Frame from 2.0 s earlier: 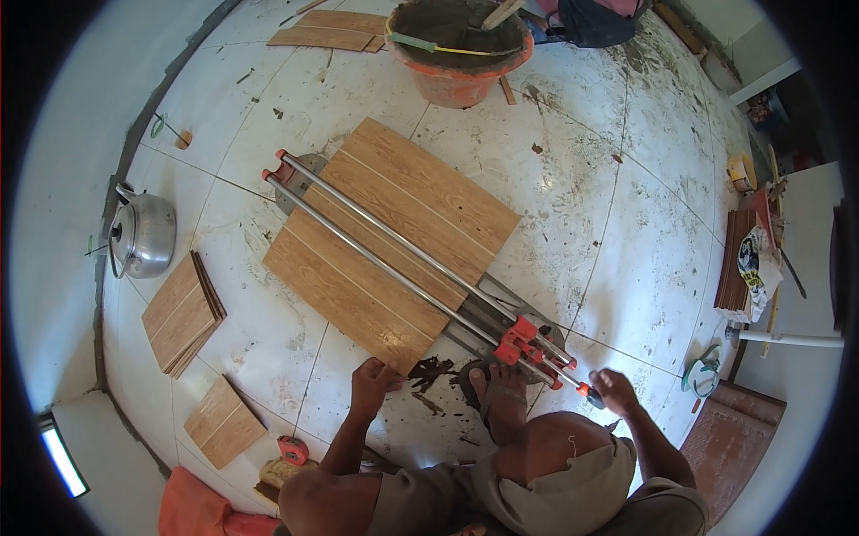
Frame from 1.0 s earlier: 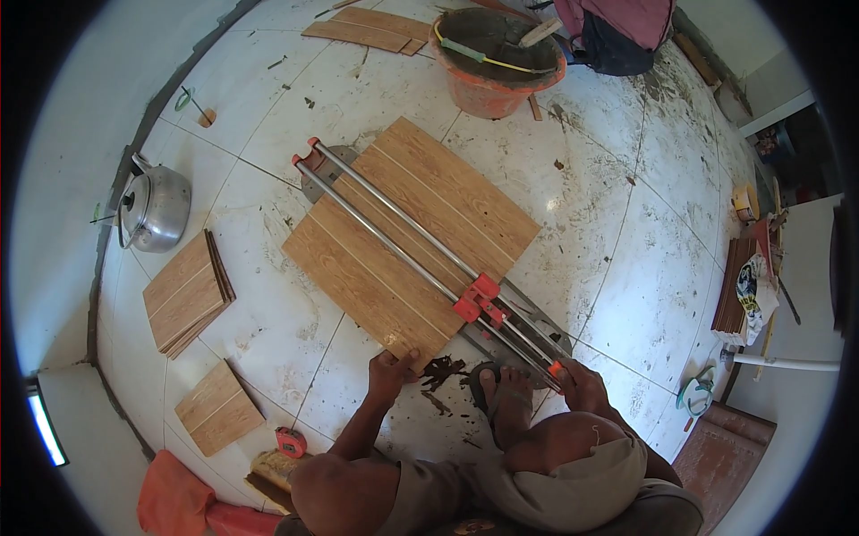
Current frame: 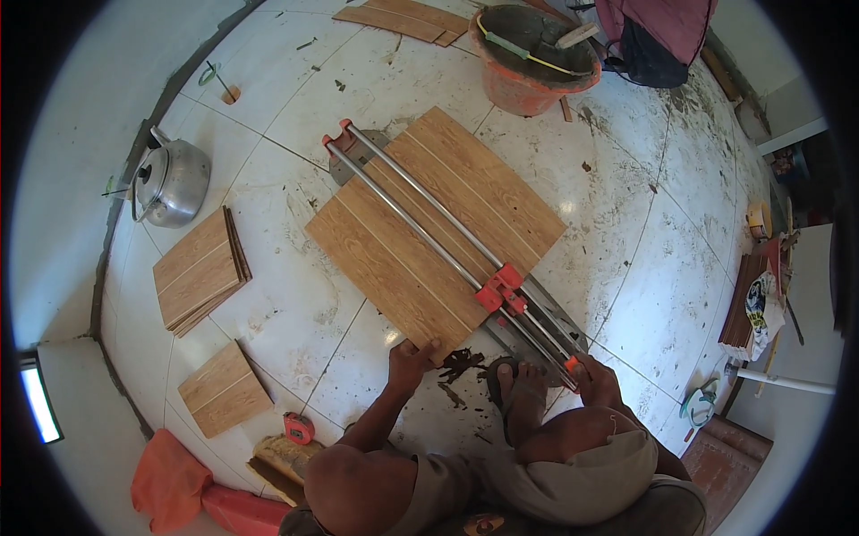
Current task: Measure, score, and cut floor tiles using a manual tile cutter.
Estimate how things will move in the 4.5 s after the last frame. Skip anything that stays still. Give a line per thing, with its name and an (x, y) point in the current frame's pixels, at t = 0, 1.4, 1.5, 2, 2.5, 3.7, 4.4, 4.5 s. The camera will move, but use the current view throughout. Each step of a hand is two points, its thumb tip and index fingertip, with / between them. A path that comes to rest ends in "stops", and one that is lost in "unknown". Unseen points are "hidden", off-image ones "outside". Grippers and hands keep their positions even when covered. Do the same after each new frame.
wood-pattern floor tile: (435, 232) (429, 229) (431, 228) (424, 227) (418, 231) (421, 231) (392, 268) (390, 271)
tile cutter's red sliding carriage with handle: (503, 291) (511, 298) (510, 293) (366, 155) (349, 143) (362, 153) (556, 342) (556, 342)
left hand: (436, 340)/(434, 340) (442, 341)/(438, 347) (444, 341)/(439, 348) (443, 341)/(438, 348) (442, 338)/(440, 342) (438, 332)/(436, 333) (393, 305)/(401, 307) (384, 310)/(392, 313)
right hand: (577, 368)/(575, 360) (575, 373)/(577, 365) (571, 365)/(573, 359) (435, 217)/(443, 220) (398, 186)/(422, 189) (429, 219)/(457, 221) (596, 343)/(612, 341) (582, 295)/(594, 294)

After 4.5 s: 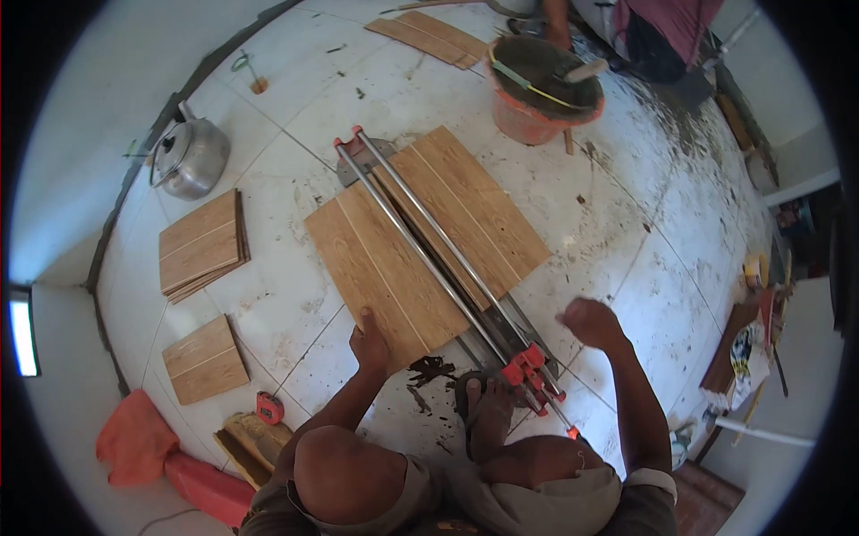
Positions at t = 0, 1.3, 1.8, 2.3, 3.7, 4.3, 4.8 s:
wood-pattern floor tile: (380, 275) (210, 362) (217, 349) (222, 354) stops
wood-pattern half tile: (467, 214) (525, 217) (447, 222) (252, 224) (197, 239) stops
red tape measure: (270, 409) (270, 409) (270, 409) (270, 409) (270, 409) (280, 406) (266, 438)
left hand: (367, 310)/(376, 315) (221, 381)/(241, 389) (224, 374)/(232, 387) (213, 383)/(208, 395) (215, 383)/(205, 397) (295, 404)/(263, 390) (272, 413)/(285, 412)
right hand: (560, 326)/(572, 326) (600, 219)/(615, 234) (540, 194)/(561, 213) (279, 176)/(303, 175) (244, 223)/(263, 192) (278, 393)/(276, 383) (246, 210)/(250, 210)

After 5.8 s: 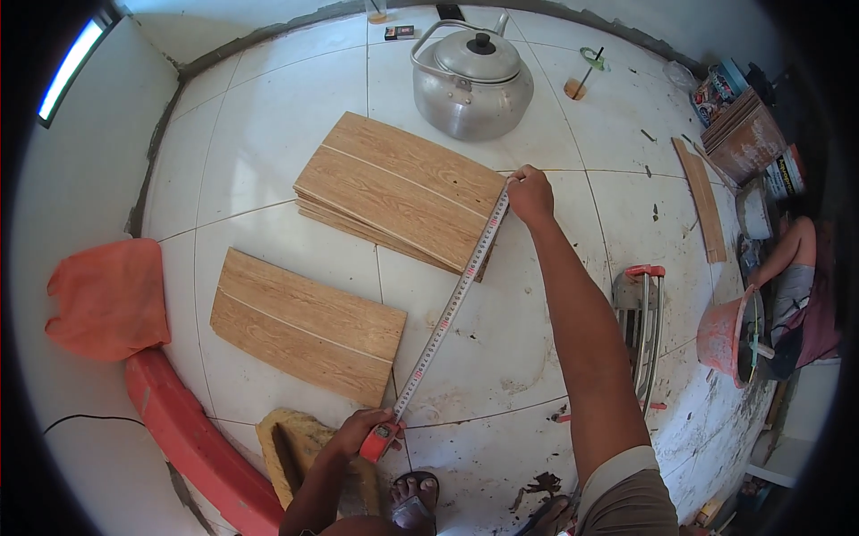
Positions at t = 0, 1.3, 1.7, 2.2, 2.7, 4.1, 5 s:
wood-pattern floor tile: hidden outside outside outside outside hidden (513, 402)
red tape measure: (380, 440) hidden hidden hidden hidden hidden (363, 454)
left hand: (388, 410)/(401, 424) (420, 426)/(407, 401) (508, 379)/(522, 360) (659, 286)/(661, 275) (648, 297)/(654, 290) (689, 409)/(660, 395) (478, 501)/(471, 453)
right hand: (514, 181)/(514, 181) (603, 468)/(609, 451) outside unknown

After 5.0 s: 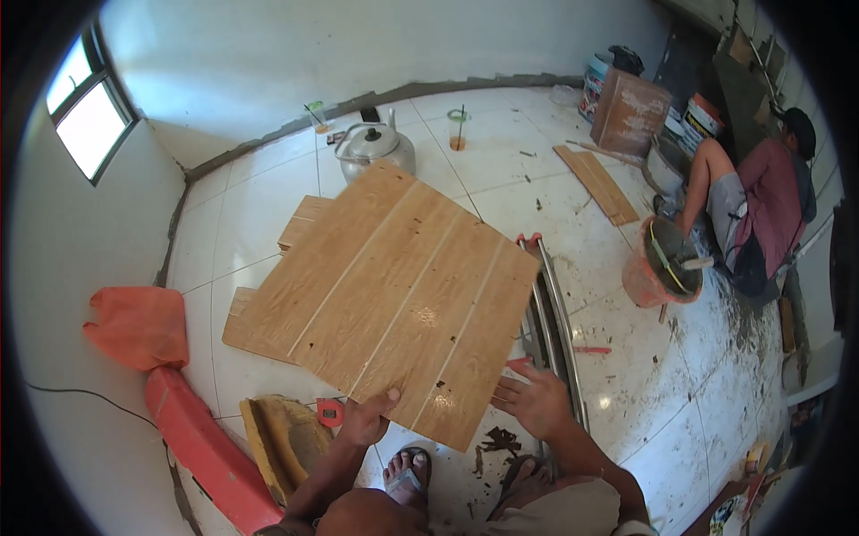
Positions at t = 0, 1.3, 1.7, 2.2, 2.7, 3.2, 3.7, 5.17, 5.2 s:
wood-pattern floor tile: (389, 301) (461, 361) (469, 355) (486, 355) (514, 350) (538, 348) (540, 343) stops
left hand: (394, 400)/(389, 369) (381, 357)/(379, 377) (386, 350)/(385, 372) (414, 357)/(414, 379) (449, 371)/(440, 388) (474, 373)/(458, 391) (483, 370)/(471, 374) (480, 360)/(471, 379) (480, 360)/(471, 379)
right hand: (532, 367)/(509, 363) (517, 378)/(528, 382) (514, 414)/(548, 387) (589, 384)/(590, 384) (581, 374)/(588, 388) (598, 372)/(605, 386) (600, 371)/(607, 383) (604, 360)/(609, 377) (604, 360)/(608, 377)

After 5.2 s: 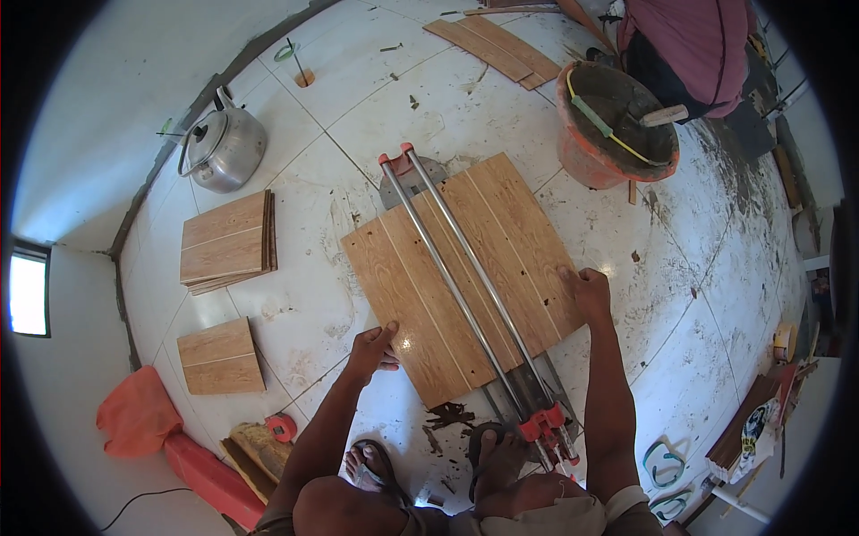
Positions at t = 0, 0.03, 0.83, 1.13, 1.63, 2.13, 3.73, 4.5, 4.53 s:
tile cutter's red sliding carriage with handle: (544, 425) (544, 425) (544, 425) (544, 425) (544, 425) (544, 425) (523, 360) (399, 170) (400, 168)
left hand: (394, 323)/(396, 345) (394, 323)/(396, 345) (390, 326)/(396, 343) (387, 322)/(390, 340) (407, 370)/(395, 363) (427, 375)/(424, 369) (438, 376)/(435, 370) stops
right hand: (563, 270)/(576, 290) (562, 270)/(576, 290) (558, 270)/(574, 292) (553, 265)/(567, 281) (553, 265)/(566, 279) (604, 388)/(614, 387) (559, 456)/(566, 437) (453, 252)/(462, 246) (455, 253)/(464, 246)

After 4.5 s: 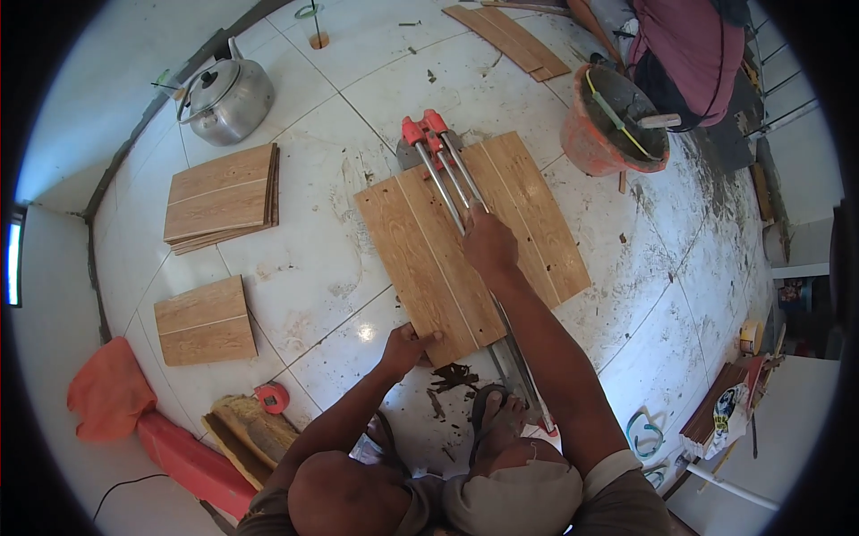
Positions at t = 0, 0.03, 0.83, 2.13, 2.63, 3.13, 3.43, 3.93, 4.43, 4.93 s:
wood-pattern floor tile: (463, 252) (465, 251) (460, 252) (377, 296) (229, 337) (211, 315) (206, 327) stops
wood-pattern half tile: hidden hidden hidden (515, 218) (553, 222) (617, 235) (517, 217) (308, 179) (287, 168) (234, 191)
tile cutter's red sliding carriage with handle: (424, 131) (426, 130) (425, 131) (543, 380) (543, 380) (543, 380) (543, 380) hidden hidden hidden
left hand: (439, 333)/(434, 329) (440, 333)/(435, 329) (440, 327)/(436, 325) (356, 343)/(368, 353) (239, 369)/(256, 374) (223, 343)/(241, 345) (226, 350)/(251, 366) (205, 368)/(205, 374) stops
right hand: (467, 215)/(473, 211) (468, 215)/(475, 211) (469, 229)/(476, 226) (566, 238)/(568, 236) (600, 242)/(609, 240) (661, 300)/(673, 302) (580, 201)/(584, 221) (325, 140)/(358, 147) (327, 131)/(354, 117) (282, 154)/(316, 136)

